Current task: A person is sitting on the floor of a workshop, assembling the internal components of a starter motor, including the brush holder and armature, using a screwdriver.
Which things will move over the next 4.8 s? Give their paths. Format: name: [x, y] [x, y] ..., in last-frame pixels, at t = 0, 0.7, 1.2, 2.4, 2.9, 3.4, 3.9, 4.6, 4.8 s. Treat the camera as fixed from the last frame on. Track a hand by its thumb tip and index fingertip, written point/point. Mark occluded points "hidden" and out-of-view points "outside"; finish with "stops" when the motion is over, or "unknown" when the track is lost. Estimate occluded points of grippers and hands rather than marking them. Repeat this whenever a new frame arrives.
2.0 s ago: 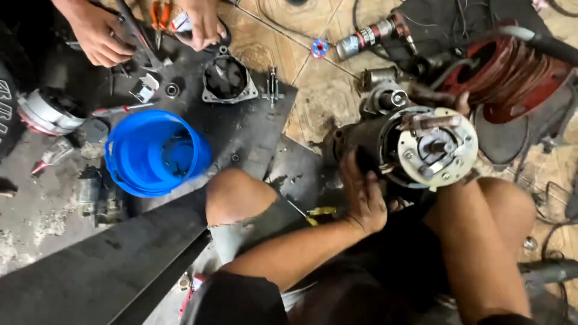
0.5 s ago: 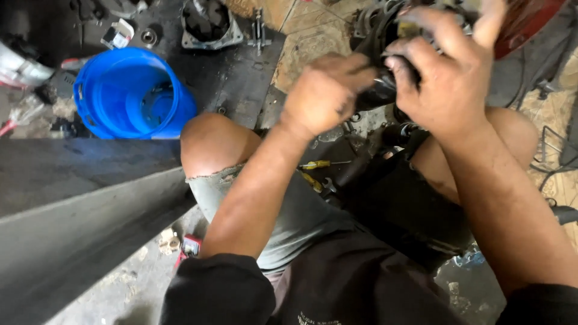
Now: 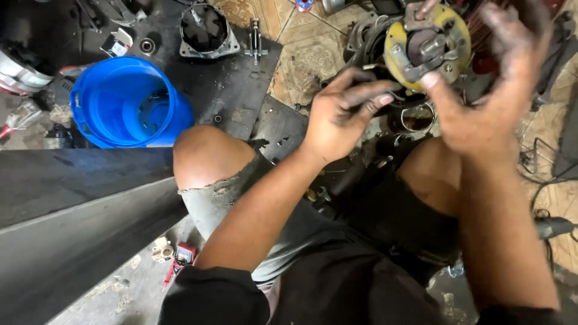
starter motor with yellow brush holder plate: [411, 56] [404, 56] [379, 55] [410, 60] [426, 53] [434, 48] [421, 54] [395, 51] [374, 44]
left hand: [388, 103]/[393, 84] [379, 100]/[366, 81] [387, 92]/[379, 93] [384, 80]/[380, 70] [395, 76]/[363, 65] [402, 77]/[377, 67] [386, 74]/[382, 61] [377, 71]/[377, 57] [366, 67]/[369, 55]
right hand: [434, 65]/[496, 19] [407, 64]/[447, 53] [385, 70]/outside [472, 56]/[472, 37] [459, 116]/[457, 52] [474, 70]/[479, 58] [455, 38]/[475, 15] [428, 111]/[434, 30] [473, 85]/[446, 19]

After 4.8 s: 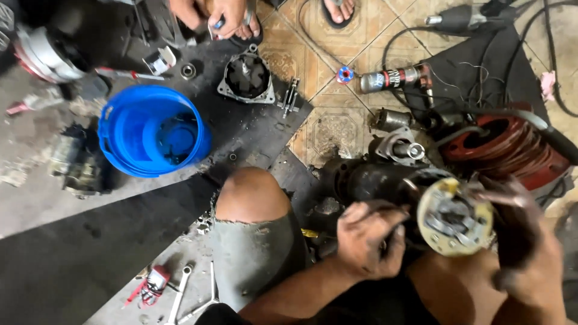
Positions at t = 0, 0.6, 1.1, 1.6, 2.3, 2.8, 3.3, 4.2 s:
starter motor with yellow brush holder plate: [411, 199] [418, 191] [409, 194] [408, 194] [418, 201] [459, 186] [443, 199] [394, 190]
left hand: [400, 227]/[405, 214] [410, 221]/[411, 209] [406, 216]/[400, 212] [400, 212]/[398, 197] unknown
right hand: [493, 284]/[478, 195] [443, 277]/[472, 195] [429, 265]/[490, 207] [430, 267]/[495, 215] [448, 250]/[473, 227] [475, 216]/[474, 192] [441, 266]/[475, 206] [424, 261]/[485, 204]

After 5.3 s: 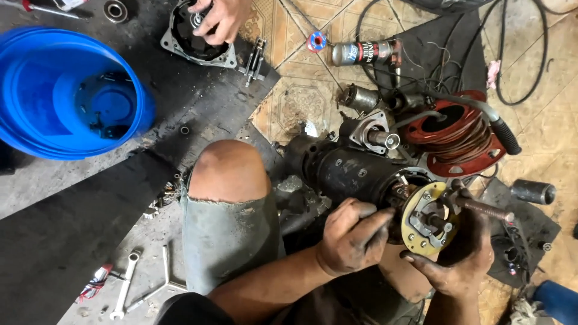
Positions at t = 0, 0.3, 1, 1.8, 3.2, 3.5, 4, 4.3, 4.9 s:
starter motor with yellow brush holder plate: [384, 190] [399, 195] [411, 198] [383, 190] [398, 208] [407, 216] [417, 216] [412, 216] [404, 199]
left hand: [385, 221]/[391, 210] [392, 227]/[400, 218] [367, 201]/[367, 181] [246, 179]/[244, 173] [370, 162]/[423, 158] [380, 185]/[419, 178] [393, 206]/[404, 194] [391, 213]/[398, 202] [381, 189]/[390, 178]
right hand: [411, 258]/[463, 199] [452, 253]/[486, 195] [468, 206]/[482, 194] [360, 232]/[414, 214] [433, 225]/[464, 207] [368, 247]/[445, 244] [353, 211]/[446, 218] [355, 215]/[446, 217] [345, 195]/[420, 206]

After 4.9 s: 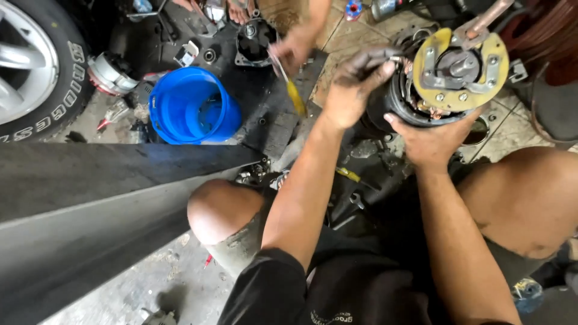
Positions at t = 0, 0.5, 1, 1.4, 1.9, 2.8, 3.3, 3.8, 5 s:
starter motor with yellow brush holder plate: [443, 81] [450, 79] [462, 75] [457, 78] [464, 74] [479, 64] [477, 74] [461, 66] [462, 73]
yellow-handled screwdriver: [354, 176] [354, 176] [354, 176] [354, 176] [354, 176] [354, 176] [354, 176] [354, 176] [393, 139]
small screw: [397, 60] [419, 107] [420, 105] [427, 111] [437, 112] [445, 103] hidden hidden hidden
left hand: [394, 68]/[399, 53] [414, 114]/[414, 101] [415, 110]/[413, 100] [422, 120]/[419, 111] [430, 116]/[428, 111] [436, 102]/[436, 90] [431, 102]/[423, 84] [343, 163]/[345, 156] [386, 149]/[388, 147]
right hand: [390, 113]/[482, 93] [454, 133]/[446, 105] [441, 126]/[453, 123] [436, 117]/[453, 116] [443, 117]/[454, 121] [451, 109]/[460, 108] [445, 109]/[455, 105] [446, 105]/[466, 100] [442, 111]/[457, 111]

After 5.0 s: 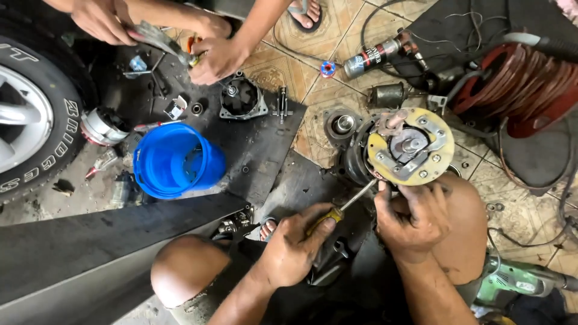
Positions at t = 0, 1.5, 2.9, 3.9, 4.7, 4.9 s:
left hand: [333, 221]/[339, 215] [334, 223]/[321, 206] [324, 230]/[323, 219] [333, 236]/[326, 208] [332, 237]/[330, 210] [338, 234]/[335, 216]

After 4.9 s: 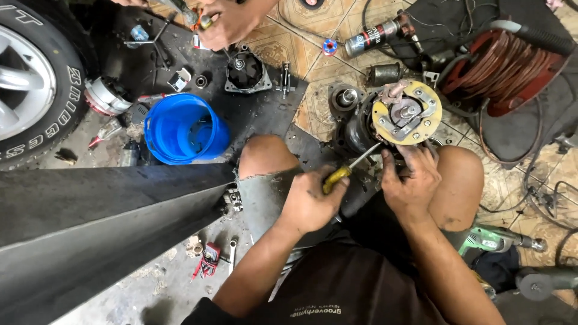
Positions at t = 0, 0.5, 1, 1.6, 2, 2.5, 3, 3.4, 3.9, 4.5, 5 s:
yellow-handled screwdriver: [347, 169] [345, 171] [343, 167] [349, 168] [352, 175] [350, 173] [350, 170] [358, 170] [352, 168] [358, 165] [355, 164]
left hand: [343, 184]/[340, 171] [341, 183]/[342, 175] [338, 184]/[339, 169] [343, 197]/[335, 169] [343, 177]/[342, 183] [349, 181]/[348, 179] [341, 169]/[350, 177] [356, 174]/[356, 180] [347, 171]/[350, 171] [352, 180]/[349, 167] [355, 164]/[347, 185]
right hand: [384, 148]/[392, 145] [396, 146]/[401, 146] [380, 164]/[389, 162] [355, 158]/[356, 161] [360, 154]/[359, 156] [367, 147]/[364, 149] [384, 144]/[382, 146] [382, 145]/[381, 148] [378, 144]/[377, 145] [393, 152]/[428, 81] [387, 146]/[438, 87]

